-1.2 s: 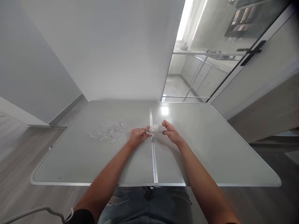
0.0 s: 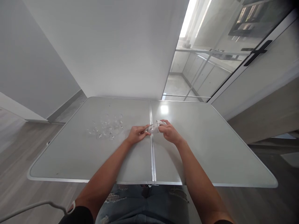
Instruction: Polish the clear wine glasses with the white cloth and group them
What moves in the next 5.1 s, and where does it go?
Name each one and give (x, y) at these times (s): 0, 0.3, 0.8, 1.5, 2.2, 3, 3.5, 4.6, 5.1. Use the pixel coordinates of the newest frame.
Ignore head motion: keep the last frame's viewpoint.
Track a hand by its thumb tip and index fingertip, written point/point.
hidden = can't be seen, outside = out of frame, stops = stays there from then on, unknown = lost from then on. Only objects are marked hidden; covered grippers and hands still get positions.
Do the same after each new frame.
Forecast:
white cloth: (158, 126) (157, 129) (153, 128) (159, 129) (156, 131) (158, 128) (158, 123) (145, 116) (154, 120)
clear wine glass: (152, 128) (153, 129) (150, 129) (154, 128) (153, 131) (153, 130) (153, 125) (146, 121) (153, 126)
left hand: (150, 134)/(150, 126) (150, 132)/(151, 125) (149, 133)/(150, 125) (149, 130)/(151, 124) (151, 136)/(152, 129) (150, 135)/(151, 127) (148, 129)/(150, 123) (146, 126)/(144, 131) (151, 132)/(150, 131)
right hand: (165, 133)/(165, 134) (165, 134)/(166, 129) (163, 134)/(162, 134) (163, 130)/(167, 126) (165, 137)/(168, 138) (167, 135)/(166, 140) (164, 120)/(168, 122) (151, 128)/(146, 119) (159, 119)/(157, 119)

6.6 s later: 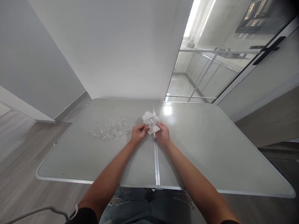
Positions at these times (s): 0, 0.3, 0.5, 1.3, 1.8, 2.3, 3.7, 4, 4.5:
white cloth: (151, 123) (144, 121) (147, 121) (153, 123) (149, 117) (153, 124) (153, 123) (151, 123) (152, 129)
clear wine glass: (150, 123) (145, 124) (147, 125) (149, 123) (148, 124) (154, 125) (143, 123) stops
left hand: (149, 127)/(147, 132) (146, 128)/(144, 131) (147, 130)/(146, 134) (147, 125)/(147, 129) (150, 128)/(148, 133) (152, 128)/(150, 132) (147, 125)/(144, 119) (147, 126)/(142, 119) (146, 126)/(142, 117)
right hand: (156, 123)/(154, 122) (148, 132)/(143, 125) (149, 131)/(143, 126) (154, 124)/(153, 118) (153, 129)/(145, 124) (160, 121)/(159, 121) (151, 127)/(152, 123) (149, 131)/(150, 128) (152, 126)/(152, 125)

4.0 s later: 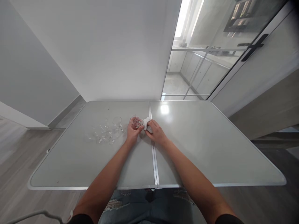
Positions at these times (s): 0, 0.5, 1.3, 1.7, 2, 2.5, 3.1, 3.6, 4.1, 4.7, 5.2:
white cloth: (147, 123) (148, 129) (148, 130) (147, 129) (150, 125) (149, 128) (149, 125) (152, 125) (151, 131) (151, 128) (150, 126)
right hand: (146, 131)/(146, 128) (148, 126)/(148, 124) (145, 128)/(145, 127) (144, 131)/(145, 126) (145, 129)/(148, 124) (148, 125)/(149, 125) (147, 129)/(148, 123) (149, 126)/(150, 122) (150, 124)/(147, 126) (148, 127)/(148, 125) (146, 129)/(149, 124)

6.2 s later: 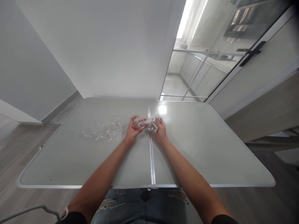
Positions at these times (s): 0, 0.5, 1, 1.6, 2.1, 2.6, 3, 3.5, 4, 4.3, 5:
white cloth: (154, 123) (150, 120) (152, 118) (151, 118) (148, 120) (148, 120) (149, 121) (148, 121) (150, 118) (149, 120) (152, 117)
right hand: (157, 118)/(155, 119) (154, 119)/(151, 117) (155, 120)/(152, 118) (154, 119)/(148, 118) (153, 120)/(148, 119) (152, 120)/(147, 119) (152, 120)/(148, 119) (153, 120)/(148, 120) stops

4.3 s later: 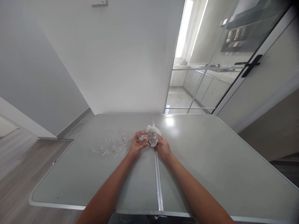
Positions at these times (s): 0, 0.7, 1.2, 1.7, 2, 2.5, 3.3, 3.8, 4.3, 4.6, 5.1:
white cloth: (154, 135) (156, 132) (156, 131) (159, 143) (151, 142) (166, 155) (170, 151) (171, 151) (171, 152) (177, 157) (147, 156)
clear wine glass: (145, 138) (144, 137) (144, 138) (143, 137) (143, 139) (155, 133) (166, 131) stops
left hand: (148, 145)/(143, 134) (148, 144)/(142, 134) (147, 144)/(142, 134) (146, 142)/(140, 133) (147, 144)/(142, 134) (151, 146)/(146, 131) (153, 145)/(151, 150) stops
right hand: (158, 135)/(153, 134) (159, 136)/(155, 134) (158, 137)/(155, 136) (164, 139)/(162, 136) (150, 144)/(149, 138) (158, 138)/(157, 139) (165, 134)/(164, 135) (165, 136)/(165, 136) (165, 137)/(165, 138) (164, 142)/(171, 144) (128, 145)/(131, 132)

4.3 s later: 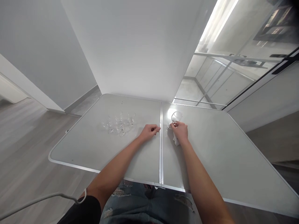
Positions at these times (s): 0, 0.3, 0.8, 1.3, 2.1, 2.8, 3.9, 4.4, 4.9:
white cloth: (176, 139) (181, 143) (155, 138) (151, 130) (165, 137) (168, 116) (158, 124) (162, 123) (158, 125)
clear wine glass: (131, 120) (131, 120) (131, 120) (142, 116) (155, 119) (155, 120) (153, 122) (156, 122) (154, 122)
right hand: (172, 124)/(172, 125) (171, 128)/(178, 132) (137, 125)/(140, 114) (138, 117)/(142, 110) (164, 121)/(163, 117) (174, 124)/(179, 125) (164, 133)/(155, 120) (166, 128)/(164, 116) (162, 130)/(157, 118)

